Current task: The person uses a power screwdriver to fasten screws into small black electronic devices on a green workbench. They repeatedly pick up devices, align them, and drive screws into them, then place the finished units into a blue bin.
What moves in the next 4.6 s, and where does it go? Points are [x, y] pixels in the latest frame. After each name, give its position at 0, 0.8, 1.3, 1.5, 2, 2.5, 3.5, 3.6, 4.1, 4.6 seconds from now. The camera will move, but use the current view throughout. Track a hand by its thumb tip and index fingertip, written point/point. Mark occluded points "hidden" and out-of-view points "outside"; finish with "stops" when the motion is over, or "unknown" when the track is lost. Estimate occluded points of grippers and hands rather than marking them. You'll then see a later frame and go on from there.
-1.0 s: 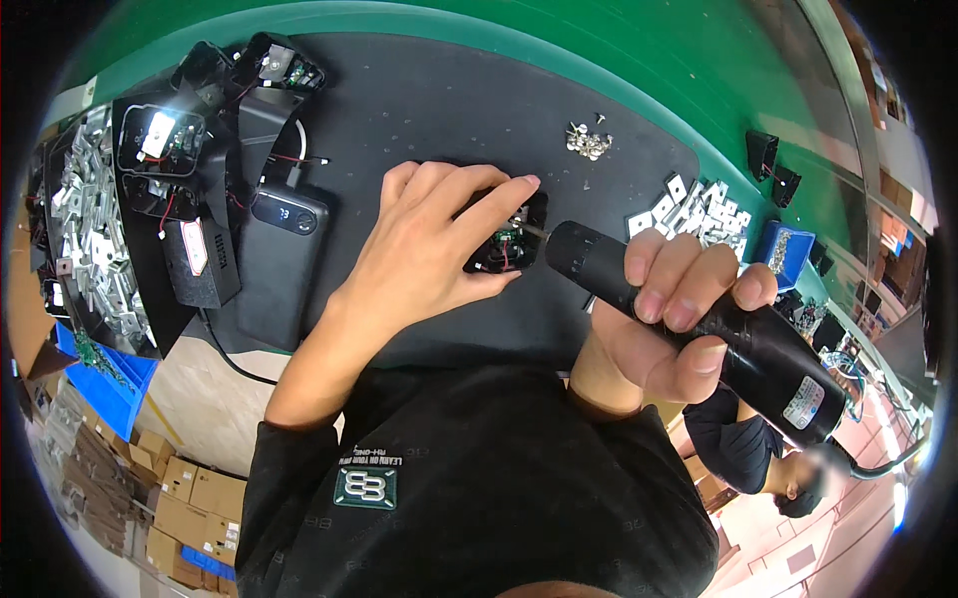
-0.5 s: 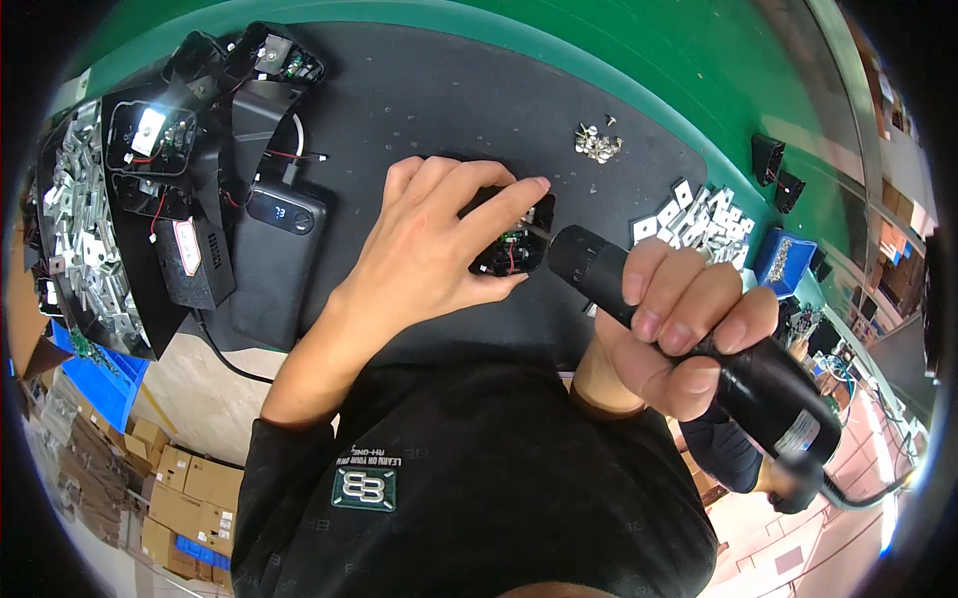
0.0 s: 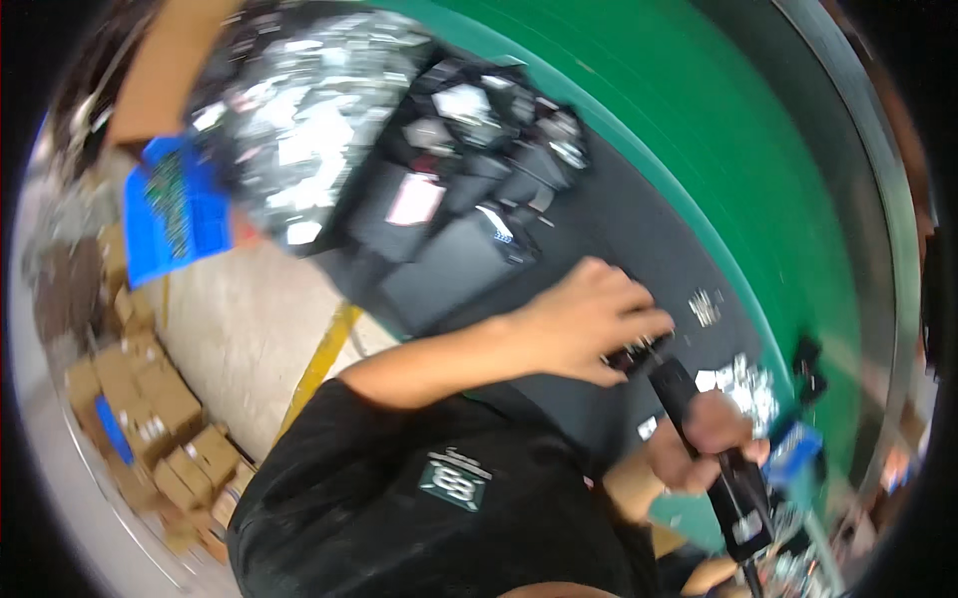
black power screwdriver: [711, 453] [727, 431] [743, 451] [759, 469] [788, 427] [794, 411] [737, 518] [738, 520] [737, 522] [748, 513]
small black electronic device: [632, 350] [192, 75] hidden hidden hidden hidden hidden hidden hidden hidden
small black electronic device: [807, 356] [807, 356] [807, 356] [807, 356] [807, 356] [807, 356] [807, 356] [807, 347] [791, 318] [652, 367]
small silver metal bracket: hidden hidden hidden hidden hidden hidden [811, 334] [808, 333] [791, 311] hidden
left hand: [617, 374]/[665, 322] [197, 61]/[173, 73] [399, 268]/[403, 216] [577, 433]/[598, 412] [629, 432]/[648, 428] [610, 436]/[626, 423] [805, 330]/[805, 320] [803, 331]/[803, 321] [794, 309]/[800, 294] [636, 345]/[660, 330]
right hand: [707, 473]/[751, 447] [727, 424]/[753, 397] [747, 470]/[769, 443] [778, 486]/[797, 466] [803, 424]/[823, 409] [811, 417]/[829, 396] [720, 540]/[744, 527] [719, 537]/[744, 526] [716, 534]/[745, 522] [737, 524]/[750, 503]

